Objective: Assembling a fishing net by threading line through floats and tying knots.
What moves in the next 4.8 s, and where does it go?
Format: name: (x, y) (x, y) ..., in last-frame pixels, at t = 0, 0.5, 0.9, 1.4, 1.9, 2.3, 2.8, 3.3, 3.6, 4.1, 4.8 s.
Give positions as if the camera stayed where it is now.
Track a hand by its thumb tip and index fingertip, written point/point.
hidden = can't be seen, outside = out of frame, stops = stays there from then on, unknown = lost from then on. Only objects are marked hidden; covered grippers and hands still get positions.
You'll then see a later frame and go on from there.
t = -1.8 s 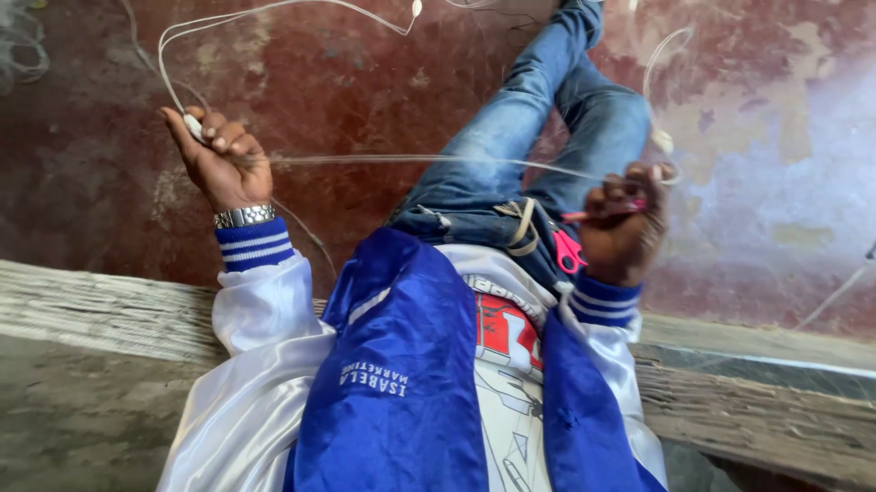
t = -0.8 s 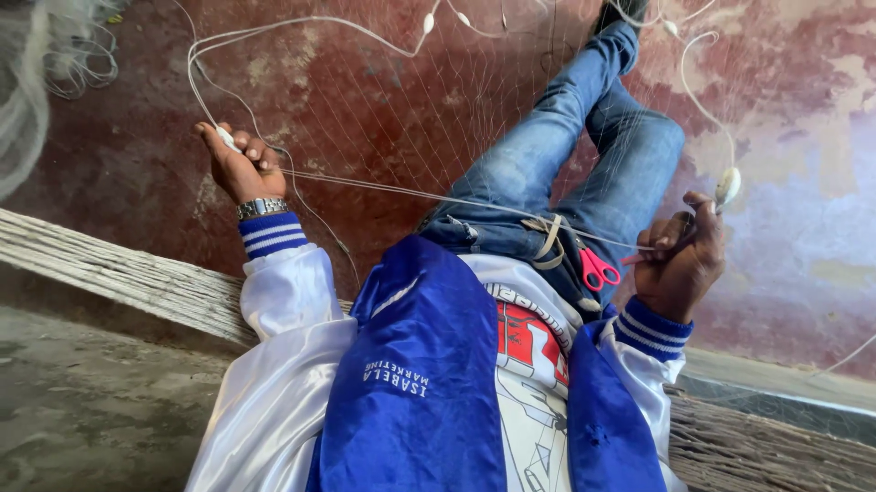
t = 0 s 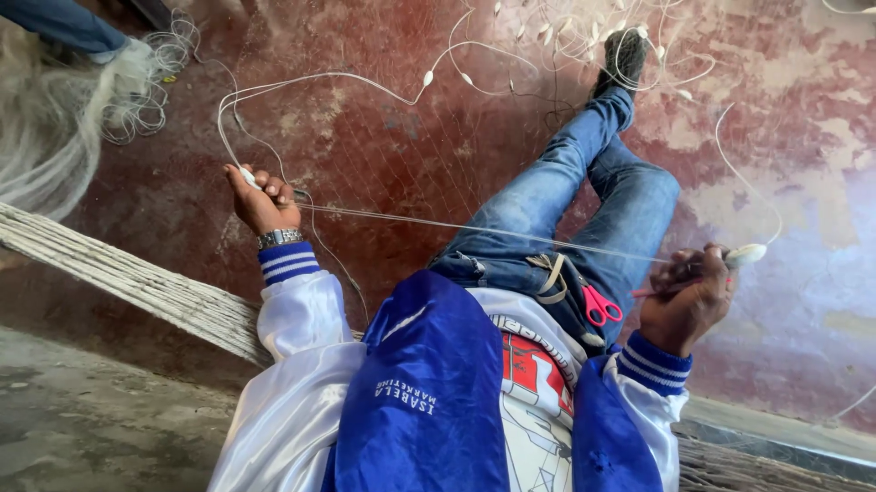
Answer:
fishing net with white float line: (472, 227) (484, 217) (527, 210) (574, 250) (572, 252) (566, 245) (561, 246) (555, 238) (541, 239) (501, 238) (478, 238)
pink netting needle: (668, 284) (669, 283) (645, 280) (621, 278) (617, 278) (618, 277) (614, 278) (616, 279) (628, 276) (601, 283) (606, 268)
left hand: (226, 166)/(247, 170) (214, 150)/(236, 154) (297, 137)/(317, 140) (559, 233)/(570, 245) (558, 245)/(564, 256) (548, 227)/(557, 233) (562, 244)/(566, 242) (520, 202)/(528, 206) (472, 181)/(485, 184) (378, 178)/(388, 183) (356, 180)/(365, 201)
right hand: (711, 248)/(705, 256) (735, 248)/(703, 241) (662, 237)/(650, 228) (602, 257)/(602, 237) (606, 242)/(597, 247) (600, 250)/(597, 230) (595, 258)/(591, 230) (589, 256)/(598, 239) (606, 263)/(622, 248) (610, 257)/(615, 250) (591, 264)/(591, 257)

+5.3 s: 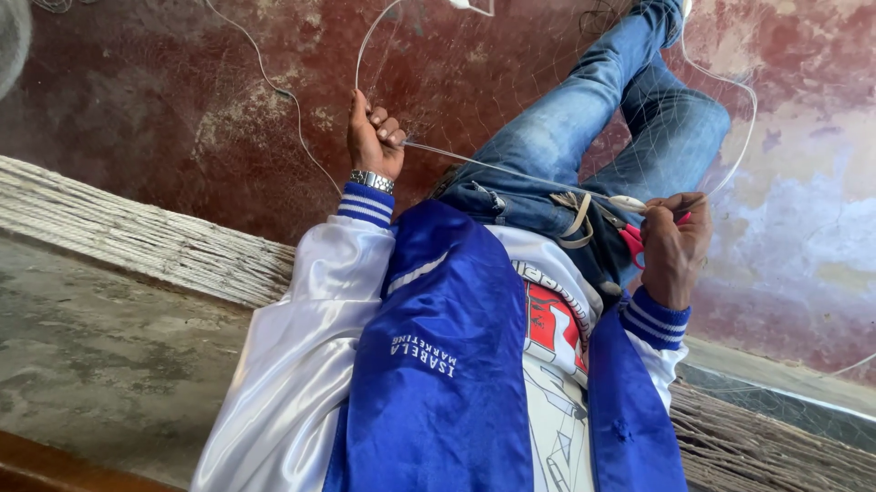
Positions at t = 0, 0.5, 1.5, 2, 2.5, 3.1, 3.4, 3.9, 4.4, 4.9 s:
fishing net with white float line: (513, 174) (541, 161) (492, 169) (491, 161) (592, 207) (601, 184) (613, 285) (563, 273) (501, 202) (500, 207)
pink netting needle: (673, 223) (639, 235) (632, 233) (631, 233) (614, 245) (674, 243) (683, 258) (744, 270) (703, 269) (699, 273)
left hand: (356, 86)/(366, 110) (445, 104)/(451, 129) (312, 58)/(329, 87) (311, 59)/(325, 70) (575, 217)/(590, 208) (546, 154)/(585, 167) (571, 271)/(602, 314) (168, 161)/(233, 218) (228, 94)/(248, 90) (225, 95)/(241, 83)
right hand: (654, 207)/(664, 206) (605, 206)/(625, 173) (613, 218)/(616, 230) (615, 218)/(612, 214) (589, 226)/(598, 193) (660, 213)/(646, 208) (741, 233)/(717, 194) (812, 253)/(812, 253) (775, 226)/(740, 214) (778, 226)/(744, 219)

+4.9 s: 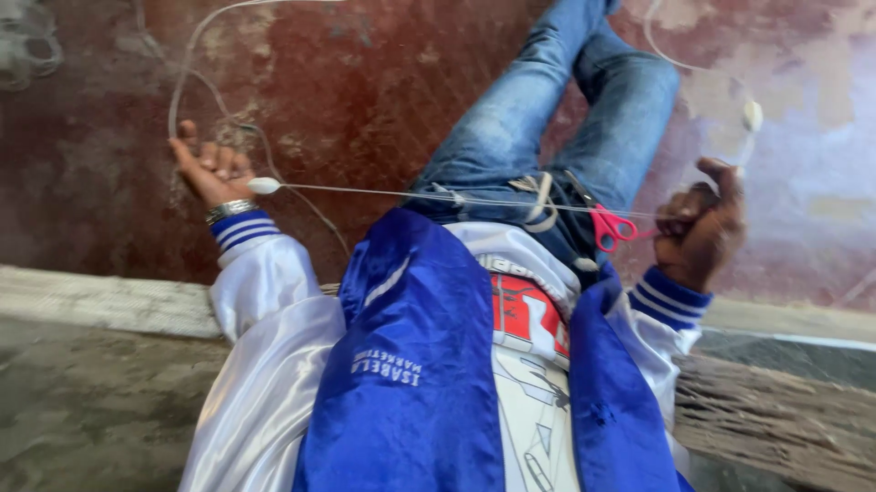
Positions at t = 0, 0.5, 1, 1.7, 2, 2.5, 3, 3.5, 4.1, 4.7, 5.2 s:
fishing net with white float line: (458, 200) (446, 190) (419, 185) (533, 184) (521, 176) (503, 188) (470, 161) (469, 163) (474, 158) (525, 180) (501, 164)
pink netting needle: (664, 230) (666, 221) (639, 211) (603, 215) (599, 219) (581, 218) (591, 202) (595, 207) (600, 202) (597, 210) (597, 211)
left hand: (173, 138)/(187, 124) (166, 134)/(184, 124) (125, 118)/(145, 113) (478, 125)/(504, 167) (446, 108)/(472, 110) (395, 105)/(420, 113) (334, 84)/(358, 83) (335, 86)/(359, 82) (336, 87)/(360, 82) (514, 183)/(533, 164) (364, 93)/(383, 120)
right hand: (731, 169)/(698, 168) (724, 166)/(695, 164) (659, 159)/(631, 161) (586, 186)/(559, 184) (591, 192)/(558, 192) (612, 160)/(588, 160) (565, 179)/(577, 161) (582, 190)/(582, 164) (571, 174)/(581, 165) (553, 199)/(560, 191) (641, 158)/(623, 140)

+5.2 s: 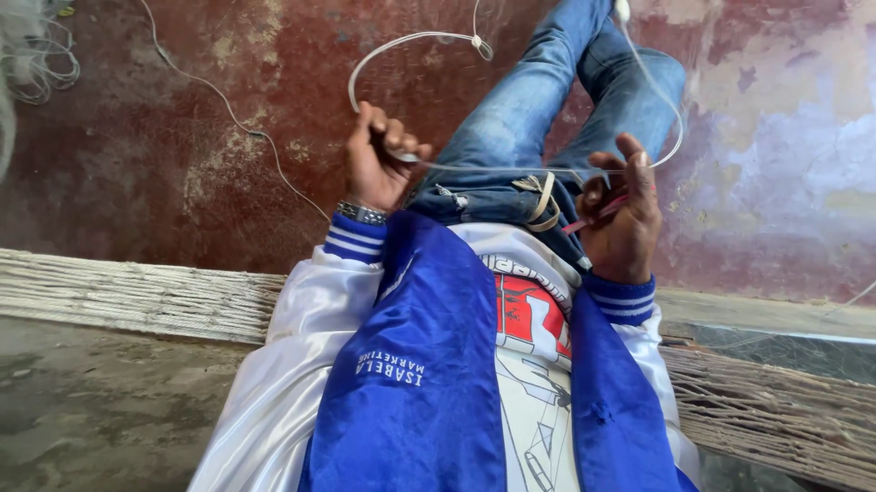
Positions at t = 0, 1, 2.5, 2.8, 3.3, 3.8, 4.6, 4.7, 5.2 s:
fishing net with white float line: (500, 169) (412, 174) (476, 152) (539, 196) (559, 195) (485, 165) (466, 171) (462, 170) (498, 147)
pink netting needle: (597, 215) (619, 209) (641, 212) (618, 219) (629, 219) (616, 214) (606, 213) (609, 213) (602, 214)
left hand: (363, 102)/(382, 128) (102, 153)/(127, 150) (244, 93)/(272, 111) (426, 64)/(473, 94) (516, 115)/(520, 150) (346, 99)/(354, 95) (320, 136)/(319, 127) (310, 135)/(309, 126) (289, 115)/(303, 125)
right hand: (640, 161)/(621, 143) (638, 170)/(661, 162) (650, 163)/(661, 144) (612, 183)/(620, 146) (624, 189)/(649, 138) (617, 194)/(644, 171) (598, 181)/(625, 174) (601, 181)/(628, 174) (589, 189)/(620, 171)

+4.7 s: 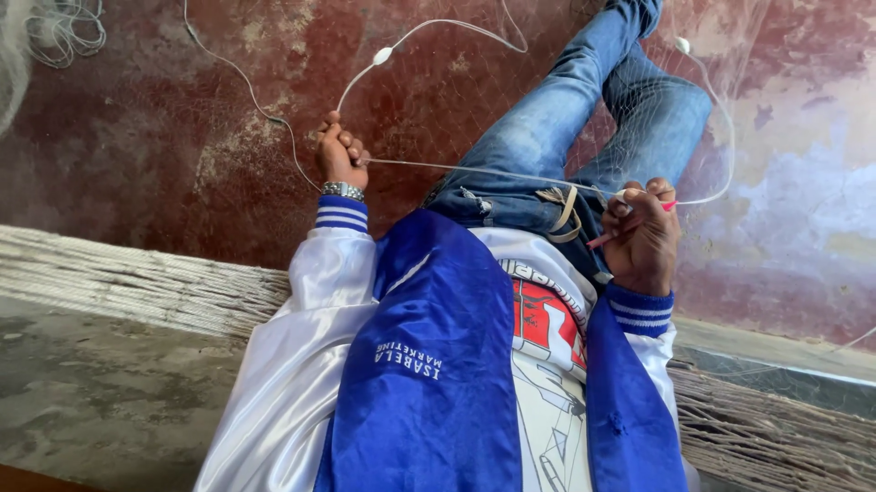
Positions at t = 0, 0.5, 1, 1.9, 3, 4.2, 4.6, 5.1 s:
fishing net with white float line: (486, 171) (528, 151) (568, 193) (546, 185) (482, 164) (485, 173) (573, 190) (567, 175)
pink netting needle: (631, 225) (625, 226) (615, 231) (611, 233) (631, 227) (636, 230) (625, 238) (636, 233)
left hand: (336, 123)/(337, 114) (321, 100)/(333, 111) (543, 183)/(562, 166) (483, 128)/(493, 120) (297, 87)/(298, 83) (250, 82)/(232, 84) (532, 168)/(553, 186) (468, 126)/(488, 144)
right hand: (626, 194)/(653, 189) (614, 199)/(647, 186) (599, 201)/(617, 186) (601, 199)/(587, 195) (645, 180)/(615, 181) (628, 191)/(637, 181) (611, 197)/(617, 185) (658, 195)/(663, 184)

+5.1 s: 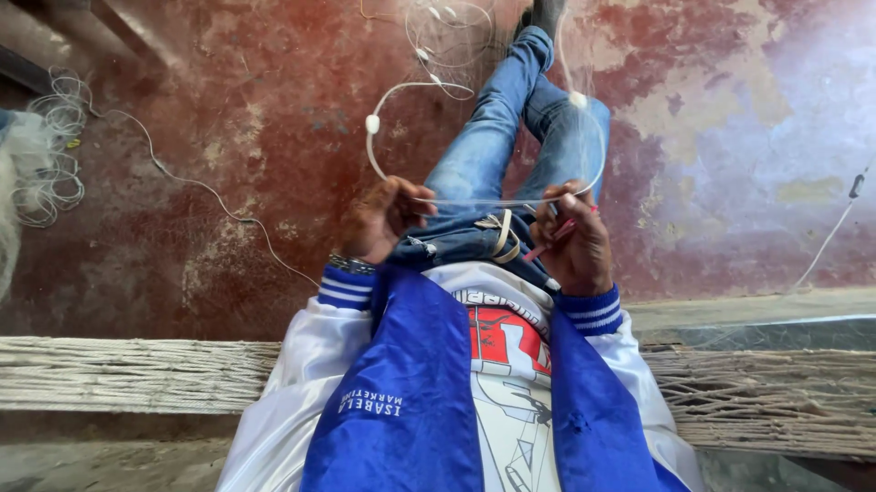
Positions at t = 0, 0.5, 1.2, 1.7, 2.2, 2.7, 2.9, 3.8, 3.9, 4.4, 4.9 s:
fishing net with white float line: (486, 202) (429, 210) (408, 217) (410, 221) (404, 224) (372, 223) (366, 221) (457, 202) (459, 200) (486, 226) (415, 238)
pink netting needle: (558, 235) (564, 232) (556, 231) (554, 234) (557, 238) (542, 249) (546, 243) (542, 245) (542, 244) (556, 241) (553, 250)
left hand: (393, 184)/(415, 194) (248, 191)/(266, 192) (216, 212)/(234, 210) (218, 217)/(233, 214) (209, 221)/(222, 214) (148, 237)/(158, 223) (147, 236)/(156, 223) (284, 190)/(318, 188) (391, 208)/(420, 213) (407, 199)/(448, 210) (266, 188)/(306, 217)
right hand: (564, 199)/(565, 188) (579, 188)/(585, 185) (535, 204)/(533, 191) (537, 219)/(554, 188) (540, 228)/(560, 210) (540, 228)/(536, 221) (529, 225)/(520, 216) (518, 222)/(515, 216) (520, 223)/(516, 216) (554, 209)/(547, 201) (551, 215)/(539, 204)

